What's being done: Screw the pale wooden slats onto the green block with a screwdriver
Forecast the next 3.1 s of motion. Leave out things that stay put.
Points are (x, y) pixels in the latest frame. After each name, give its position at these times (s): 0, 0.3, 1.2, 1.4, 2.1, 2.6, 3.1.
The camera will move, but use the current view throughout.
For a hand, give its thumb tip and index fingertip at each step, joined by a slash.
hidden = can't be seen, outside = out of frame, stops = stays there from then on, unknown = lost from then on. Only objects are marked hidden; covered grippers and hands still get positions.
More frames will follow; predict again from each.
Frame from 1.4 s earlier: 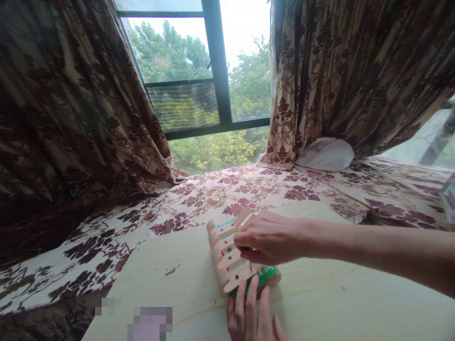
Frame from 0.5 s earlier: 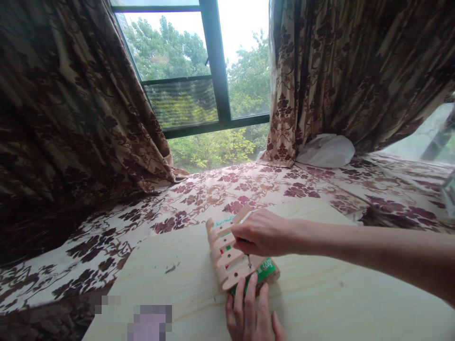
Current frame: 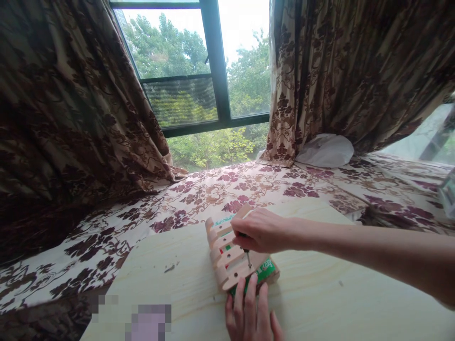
left hand: (265, 308)/(265, 285) (247, 306)/(248, 287) (251, 294)/(256, 290) (252, 292)/(255, 289) (255, 287)/(258, 298) (257, 287)/(261, 302) (255, 285)/(259, 299)

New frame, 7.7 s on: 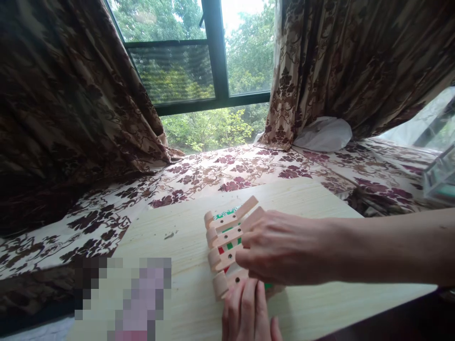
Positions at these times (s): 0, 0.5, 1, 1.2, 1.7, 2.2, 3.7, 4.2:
right hand: (253, 267)/(259, 267) (245, 248)/(257, 247) (240, 263)/(251, 262) (237, 240)/(249, 240) (242, 253)/(257, 254) (247, 259)/(256, 261) (258, 266)/(263, 271) (259, 271)/(268, 276)

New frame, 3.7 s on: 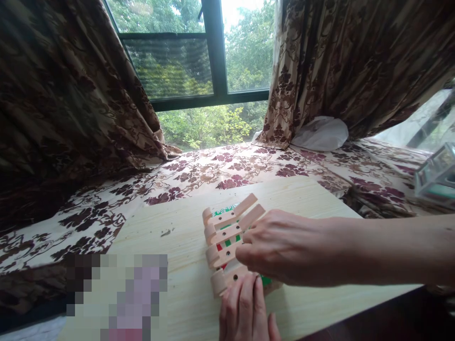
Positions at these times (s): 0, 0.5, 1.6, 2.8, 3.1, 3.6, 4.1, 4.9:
left hand: (262, 308)/(261, 280) (262, 309)/(261, 281) (263, 309)/(261, 281) (266, 311)/(260, 282) (266, 311)/(261, 282) (267, 311)/(260, 283) (271, 311)/(262, 283) (271, 312)/(262, 283)
right hand: (257, 262)/(263, 267) (259, 267)/(268, 272) (255, 254)/(264, 254) (259, 250)/(265, 254) (263, 261)/(269, 266) (256, 252)/(266, 252) (251, 252)/(264, 253) (259, 258)/(266, 255)

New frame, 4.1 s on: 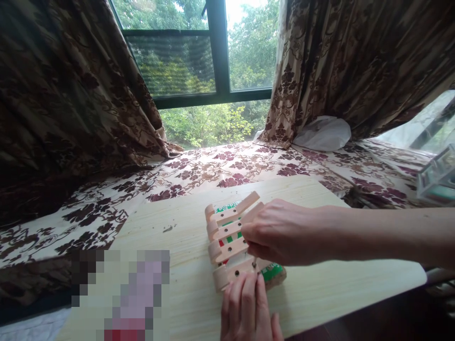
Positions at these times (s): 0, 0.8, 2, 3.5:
right hand: (253, 247)/(266, 249) (261, 253)/(267, 250) (259, 250)/(266, 255) (253, 246)/(266, 246)

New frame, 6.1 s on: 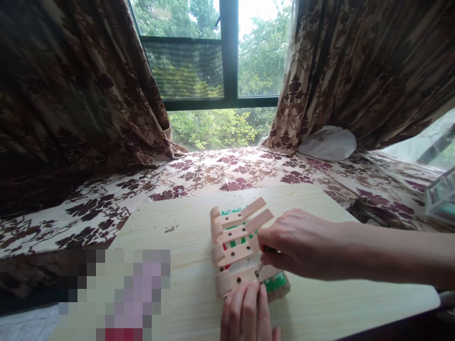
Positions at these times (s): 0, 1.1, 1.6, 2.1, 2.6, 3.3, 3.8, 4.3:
right hand: (267, 253)/(279, 256) (273, 267)/(280, 277) (270, 268)/(279, 278) (269, 255)/(281, 260) (266, 260)/(277, 263) (258, 252)/(268, 253) (270, 264)/(278, 272) (266, 270)/(274, 283)

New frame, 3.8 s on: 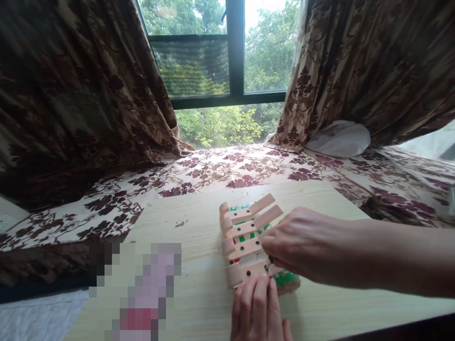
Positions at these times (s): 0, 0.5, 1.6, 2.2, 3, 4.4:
right hand: (281, 257)/(289, 265) (277, 263)/(285, 275) (283, 260)/(287, 270) (284, 256)/(290, 263) (288, 259)/(294, 268) (287, 259)/(289, 270)

